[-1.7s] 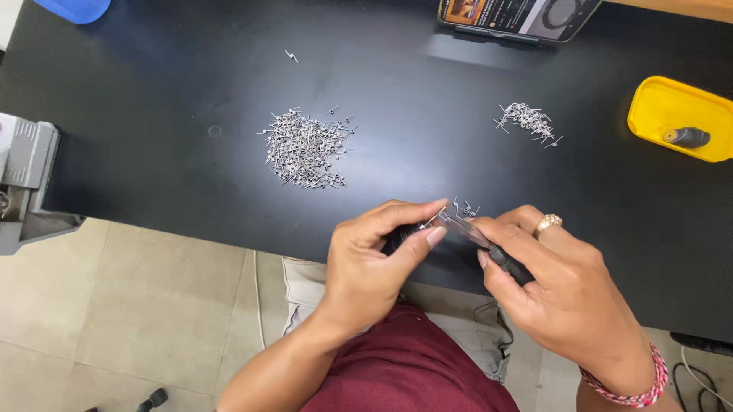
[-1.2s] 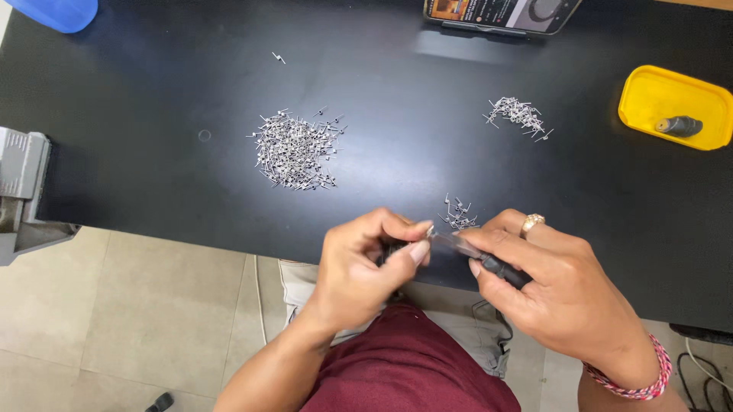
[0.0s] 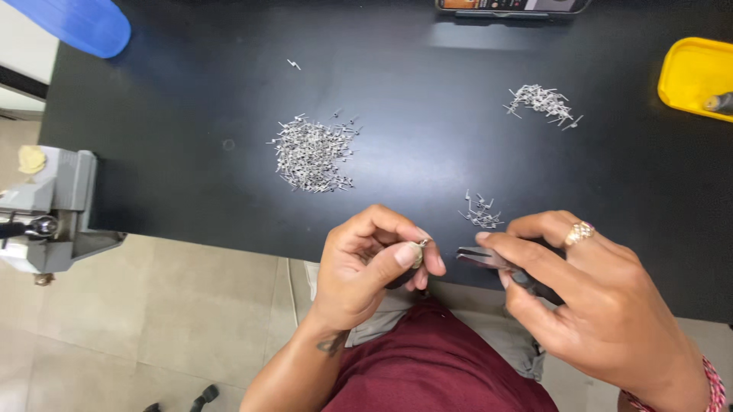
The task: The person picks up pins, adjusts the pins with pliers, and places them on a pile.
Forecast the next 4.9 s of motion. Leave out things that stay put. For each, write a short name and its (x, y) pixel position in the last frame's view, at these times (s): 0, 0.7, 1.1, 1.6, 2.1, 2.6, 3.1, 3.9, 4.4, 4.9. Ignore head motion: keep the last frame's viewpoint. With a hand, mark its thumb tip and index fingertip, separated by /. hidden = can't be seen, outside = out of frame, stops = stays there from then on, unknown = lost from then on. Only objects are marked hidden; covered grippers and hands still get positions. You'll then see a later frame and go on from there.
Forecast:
black-handled pliers: (512, 270) (483, 274) (495, 274) (512, 252) (524, 218) (545, 227) (546, 230) (499, 242) (497, 249) (492, 263)
black-handled pin holder tool: (400, 275) (378, 268) (348, 271) (295, 198) (395, 232) (434, 251) (438, 257) (419, 264) (400, 243) (389, 248)
small metal pin: (424, 243) (428, 268) (452, 268) hidden hidden hidden hidden hidden hidden hidden
small metal pin: hidden hidden hidden hidden hidden (487, 243) (491, 248) (451, 219) (445, 217) (440, 233)
left hand: (414, 249)/(418, 242) (419, 270)/(415, 264) (403, 276)/(398, 271) (292, 160)/(295, 176) (420, 235)/(428, 214) (476, 249)/(480, 248) (483, 254)/(479, 251) (436, 225)/(441, 221) (439, 233)/(435, 210) (431, 233)/(430, 235)
right hand: (514, 263)/(485, 244) (479, 267)/(460, 247) (496, 273)/(479, 249) (511, 241)/(496, 244) (540, 228)/(516, 210) (498, 243)/(517, 235) (502, 247)/(521, 238) (502, 238)/(479, 216) (495, 251)/(479, 228) (495, 266)/(470, 242)

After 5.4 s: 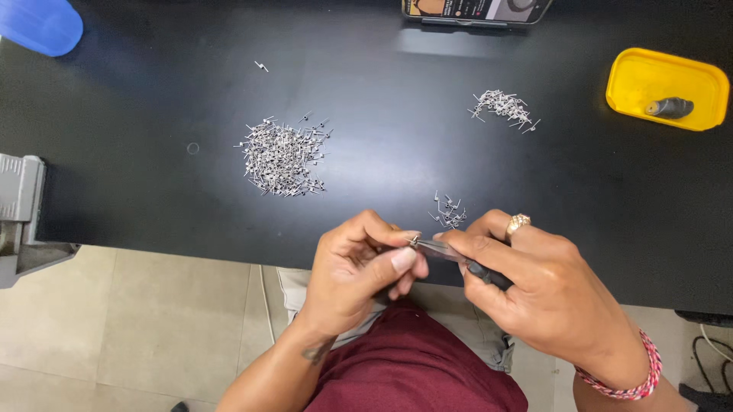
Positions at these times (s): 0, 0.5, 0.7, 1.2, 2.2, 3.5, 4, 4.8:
black-handled pliers: (468, 263) (465, 255) (455, 260) (479, 253) (541, 206) (480, 241) (479, 243) (475, 267)
black-handled pin holder tool: (386, 288) (368, 261) (358, 261) (324, 254) (404, 248) (393, 273) (389, 255) (391, 274)
small metal pin: (415, 240) (405, 241) (405, 251) (442, 240) hidden hidden hidden hidden
small metal pin: hidden hidden hidden hidden (479, 220) (431, 216) (427, 219) (427, 245)
left hand: (410, 255)/(402, 251) (397, 250)/(391, 243) (398, 257)/(394, 251) (370, 257)/(363, 253) (440, 243)/(449, 230) (423, 234)/(443, 205) (419, 231)/(418, 218) (417, 239)/(416, 244)
right hand: (471, 263)/(440, 245) (474, 255)/(446, 230) (459, 253)/(433, 233) (481, 257)/(465, 237) (488, 215)/(516, 202) (472, 240)/(462, 221) (477, 249)/(462, 228) (479, 265)/(449, 250)

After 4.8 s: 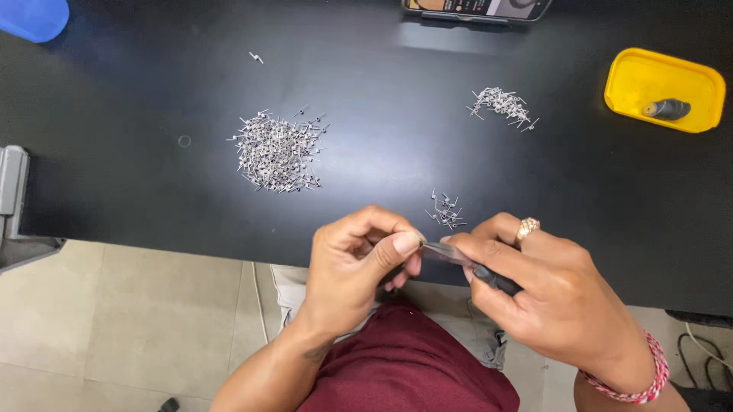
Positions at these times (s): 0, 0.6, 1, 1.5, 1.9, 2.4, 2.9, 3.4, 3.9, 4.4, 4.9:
black-handled pliers: (472, 265) (477, 263) (483, 251) (462, 268) (470, 291) (492, 252) (430, 202) (447, 219) (483, 198) (474, 210) (445, 231)
black-handled pin holder tool: (387, 272) (393, 286) (383, 271) (365, 261) (353, 282) (300, 247) (343, 241) (374, 237) (377, 242) (383, 260) (370, 258)
small metal pin: (424, 243) (425, 239) (413, 233) (414, 253) (406, 292) (444, 239) hidden hidden hidden hidden hidden
small metal pin: hidden hidden hidden hidden hidden hidden hidden hidden (428, 217) (424, 221) (398, 207)
left hand: (414, 237)/(413, 242) (419, 255)/(410, 251) (409, 241)/(407, 205) (407, 258)/(401, 259) (391, 292)/(389, 274) (345, 241)/(343, 243) (293, 194)/(297, 186) (403, 228)/(424, 213) (416, 231)/(418, 225) (407, 230)/(413, 222) (384, 217)/(390, 213)
right hand: (476, 264)/(446, 248) (481, 261)/(452, 243) (485, 252)/(463, 227) (465, 262)/(441, 242) (471, 286)/(446, 261) (486, 253)/(472, 235) (448, 205)/(430, 192) (430, 206)/(429, 206) (439, 217)/(456, 204) (447, 229)/(450, 209) (444, 232)/(427, 214)

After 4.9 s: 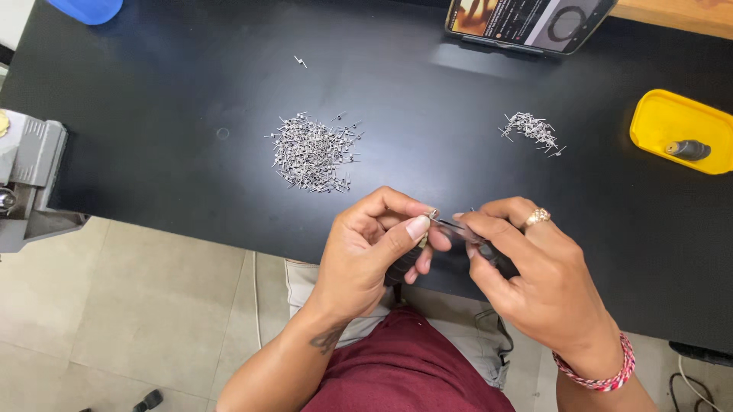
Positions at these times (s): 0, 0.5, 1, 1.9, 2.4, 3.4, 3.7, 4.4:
black-handled pliers: (478, 243) (475, 251) (472, 261) (492, 263) (477, 285) (553, 244) (504, 243) (540, 248)
black-handled pin holder tool: (404, 261) (385, 239) (380, 246) (395, 262) (378, 269) (290, 213) (308, 211) (435, 265)
small metal pin: (434, 215) (420, 218) (423, 230) (423, 238) (427, 270) hidden hidden hidden
left hand: (423, 223)/(428, 220) (420, 231)/(416, 212) (422, 244)/(412, 225) (419, 246)/(413, 212) (419, 271)/(417, 270) (323, 189)/(321, 177) (302, 171)/(313, 179) (472, 261)/(472, 256)
right hand: (476, 243)/(461, 225) (470, 253)/(459, 233) (473, 262)/(459, 239) (490, 266)/(469, 235) (479, 277)/(452, 258) (542, 243)/(542, 239) (508, 236)/(488, 236) (494, 254)/(514, 252)

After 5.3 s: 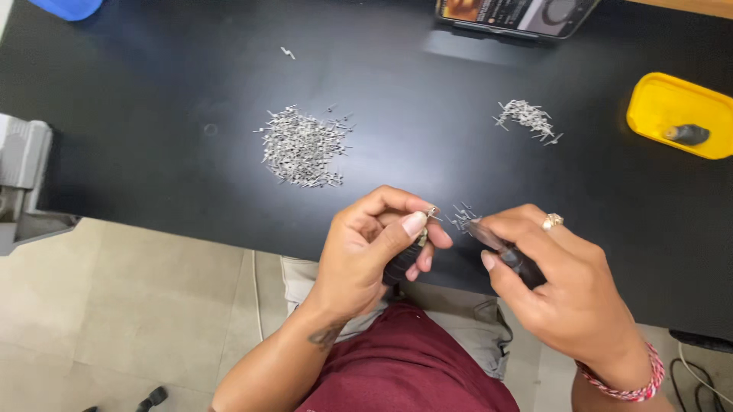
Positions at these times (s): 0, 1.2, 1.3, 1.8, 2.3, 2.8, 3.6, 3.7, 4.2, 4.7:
black-handled pliers: (504, 251) (477, 259) (479, 255) (482, 263) (482, 260) (482, 295) (561, 233) (532, 225) (521, 225) (506, 242)
black-handled pin holder tool: (403, 261) (388, 249) (389, 245) (404, 281) (388, 253) (364, 281) (278, 199) (290, 192) (401, 252) (408, 259)
small metal pin: (434, 214) (428, 230) (430, 226) (433, 237) (432, 243) (433, 290) hidden hidden hidden hidden
left hand: (421, 220)/(431, 216) (420, 225)/(417, 234) (433, 243)/(422, 224) (424, 247)/(417, 245) (421, 252)/(418, 244) (412, 287)/(411, 286) (312, 182)/(310, 161) (294, 156)/(296, 165) (441, 251)/(449, 234) (450, 257)/(445, 247)
right hand: (490, 252)/(483, 236) (478, 261)/(455, 243) (480, 257)/(465, 234) (489, 263)/(461, 241) (488, 260)/(462, 236) (478, 292)/(458, 263) (537, 230)/(537, 226) (513, 226)/(513, 218) (479, 221)/(499, 225) (465, 256)/(482, 248)

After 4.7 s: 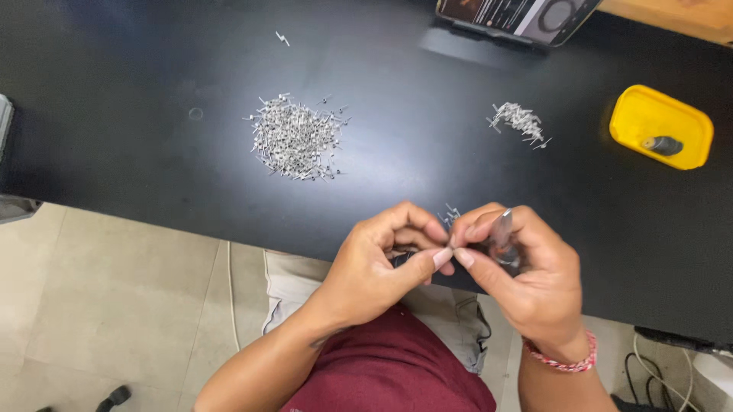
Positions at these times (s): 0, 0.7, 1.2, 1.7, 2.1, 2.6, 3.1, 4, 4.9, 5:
black-handled pliers: (502, 240) (476, 259) (487, 240) (475, 240) (471, 244) (469, 248) (476, 265) (480, 258) (469, 267) (474, 264)
black-handled pin holder tool: (403, 254) (396, 261) (393, 257) (395, 259) (392, 263) (379, 239) (384, 293) (393, 259) (391, 266) (373, 250)
small metal pin: (451, 246) (435, 227) (423, 213) (425, 218) (427, 220) (420, 211) (430, 245) (432, 235) (425, 241) (424, 235)
left hand: (446, 254)/(441, 243) (426, 230)/(427, 226) (412, 220)/(417, 216) (414, 224)/(418, 221) (420, 232)/(426, 218) (416, 222)/(417, 201) (421, 260)/(405, 256) (423, 251)/(423, 242) (415, 230)/(413, 244) (419, 245)/(412, 229)
right hand: (460, 253)/(478, 246) (458, 270)/(443, 249) (486, 241)/(471, 221) (474, 240)/(460, 224) (472, 246)/(453, 228) (472, 252)/(455, 235) (470, 264)/(454, 257) (477, 257)/(456, 243) (474, 267)/(449, 254) (473, 264)/(456, 249)

